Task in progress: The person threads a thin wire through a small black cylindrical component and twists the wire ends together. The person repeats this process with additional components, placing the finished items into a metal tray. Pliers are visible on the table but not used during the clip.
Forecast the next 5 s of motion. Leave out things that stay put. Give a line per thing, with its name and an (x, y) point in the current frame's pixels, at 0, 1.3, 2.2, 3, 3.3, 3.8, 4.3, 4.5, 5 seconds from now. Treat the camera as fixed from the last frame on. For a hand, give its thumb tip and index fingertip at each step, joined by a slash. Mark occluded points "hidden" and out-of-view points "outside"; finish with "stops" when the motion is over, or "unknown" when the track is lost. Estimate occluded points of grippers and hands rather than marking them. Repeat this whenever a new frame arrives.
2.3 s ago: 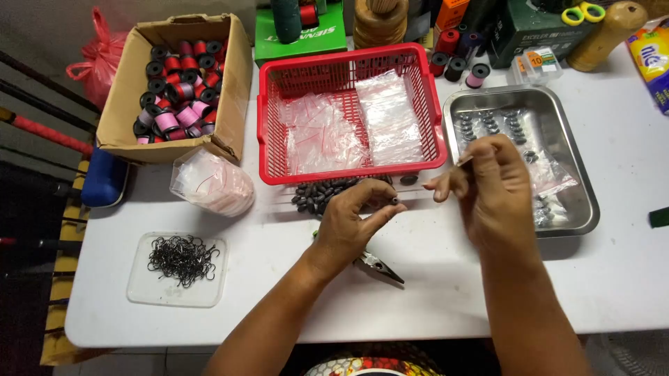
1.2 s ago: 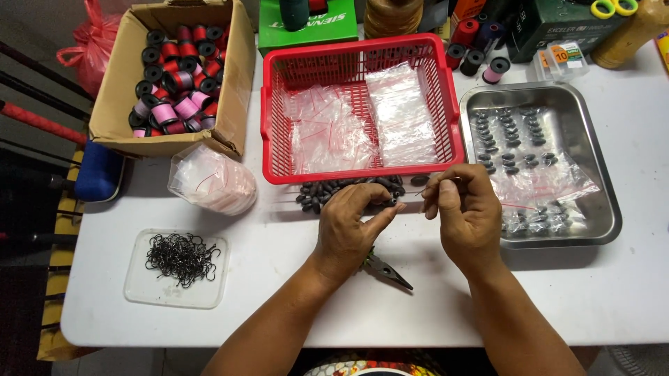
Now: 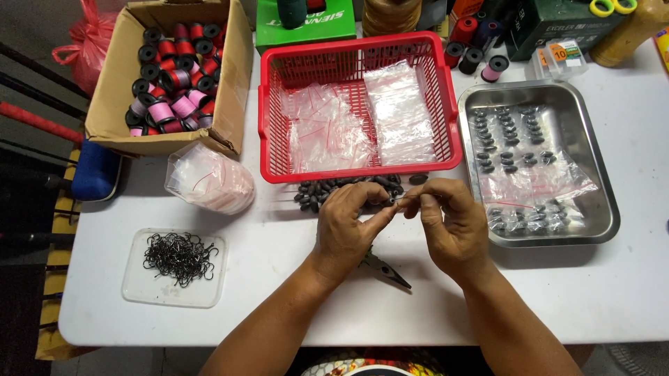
thin bent metal wire: (410, 197) (406, 193) (404, 197) (406, 198) (409, 197) (415, 206) (417, 210) (421, 210) (415, 215)
left hand: (400, 203)/(384, 198) (399, 201)/(397, 189) (403, 203)/(397, 193) (404, 206)/(397, 197) (404, 207)/(396, 198) (407, 210)/(403, 200) (406, 210)/(404, 201) (406, 211)/(407, 203) (405, 207)/(410, 200)

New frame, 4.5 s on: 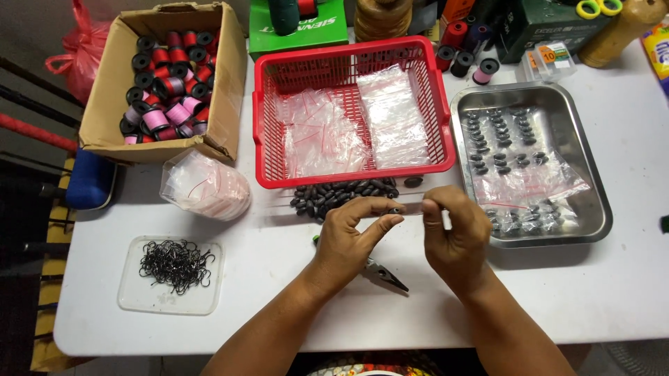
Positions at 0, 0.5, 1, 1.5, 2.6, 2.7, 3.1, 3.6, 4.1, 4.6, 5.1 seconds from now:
thin bent metal wire: (416, 212) (411, 217) (412, 208) (416, 211) (418, 215) (404, 223) (409, 223) (408, 217) (415, 216) (411, 219) (419, 214)
right hand: (426, 200)/(423, 202) (412, 199)/(410, 209) (424, 195)/(424, 204) (435, 198)/(427, 209) (429, 201)/(426, 210) (403, 206)/(408, 219) (404, 203)/(408, 215) (412, 200)/(413, 213) (426, 199)/(427, 212) (410, 203)/(412, 217) (435, 204)/(431, 214)

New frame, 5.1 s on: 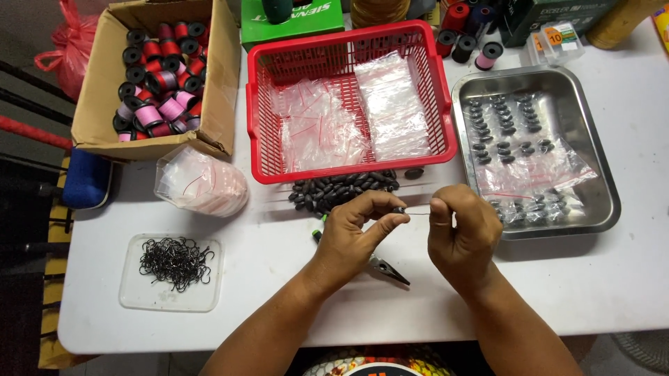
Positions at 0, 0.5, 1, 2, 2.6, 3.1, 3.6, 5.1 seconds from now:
thin bent metal wire: (420, 210) (416, 216) (415, 214) (410, 206) (408, 203) (416, 210) (416, 212) (414, 215)
left hand: (404, 213)/(405, 203) (405, 213)/(408, 205) (401, 212)/(407, 205) (397, 206)/(403, 201) (400, 206)/(403, 201) (398, 206)/(404, 202) (397, 205)/(406, 204) (388, 203)/(407, 218)
right hand: (436, 200)/(433, 210) (417, 197)/(416, 208) (416, 198)/(418, 210) (425, 192)/(418, 200) (413, 199)/(411, 206) (427, 197)/(420, 204) (429, 198)/(424, 203) (421, 203)/(417, 210)

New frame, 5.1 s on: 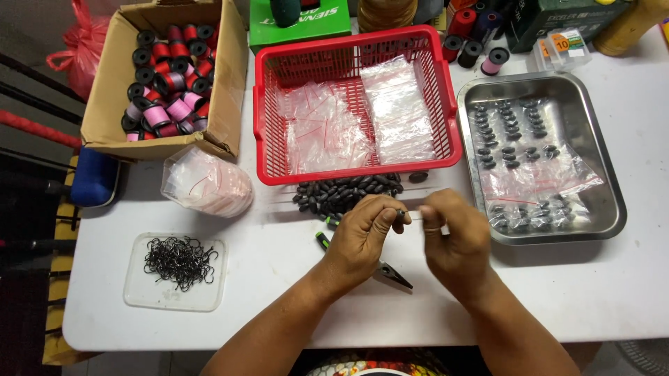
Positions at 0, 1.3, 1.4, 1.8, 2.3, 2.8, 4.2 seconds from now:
left hand: (391, 205)/(411, 220) (405, 215)/(405, 203) (408, 216)/(406, 205) (406, 214)/(407, 205) (409, 215)/(410, 205) (406, 214)/(408, 204) (396, 205)/(412, 223)
right hand: (424, 205)/(420, 212) (426, 203)/(422, 212) (417, 205)/(414, 216) (433, 206)/(428, 213) (411, 209)/(414, 218) (437, 207)/(431, 217) (422, 207)/(416, 216)

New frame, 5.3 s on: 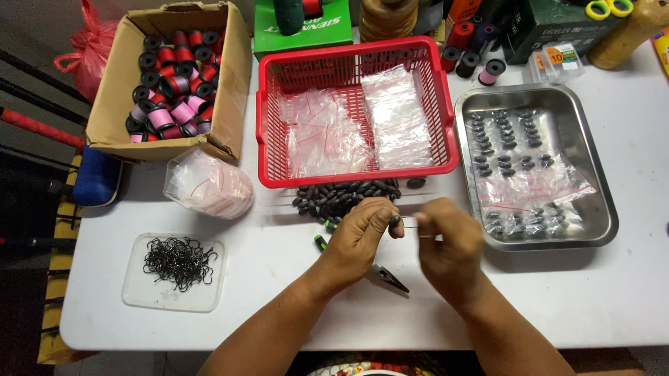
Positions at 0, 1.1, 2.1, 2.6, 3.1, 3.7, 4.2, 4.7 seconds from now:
small black oval sinker: (394, 220) (394, 209) (390, 207) (391, 211) (393, 211) (397, 211) stops
thin bent metal wire: (413, 222) (447, 196) (412, 208) (409, 214) (412, 214) (406, 214) (408, 216) (427, 215)
left hand: (388, 204)/(402, 235) (402, 215)/(402, 200) (403, 213)/(394, 204) (403, 216)/(394, 208) (401, 215)/(396, 206) (401, 210)/(402, 203) (399, 211)/(404, 205) (400, 212)/(407, 206)
right hand: (419, 212)/(417, 224) (471, 187)/(452, 198) (424, 206)/(414, 211) (421, 209)/(411, 211) (423, 206)/(415, 207) (406, 207)/(403, 213) (411, 204)/(409, 212) (442, 199)/(433, 209)

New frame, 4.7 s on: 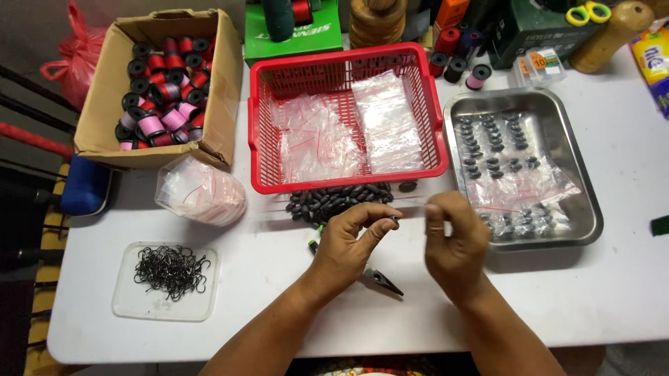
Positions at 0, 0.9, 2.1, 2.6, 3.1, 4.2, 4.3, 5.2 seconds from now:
thin bent metal wire: (420, 219) (410, 222) (408, 226) (402, 227) (405, 230) (417, 225) (410, 225) (421, 226)
right hand: (434, 203)/(426, 213) (430, 212)/(419, 218) (410, 215)/(407, 222) (400, 214)/(407, 221) (404, 217)/(410, 222) (435, 218)/(432, 223) (421, 218)/(420, 228) (438, 218)/(433, 225)

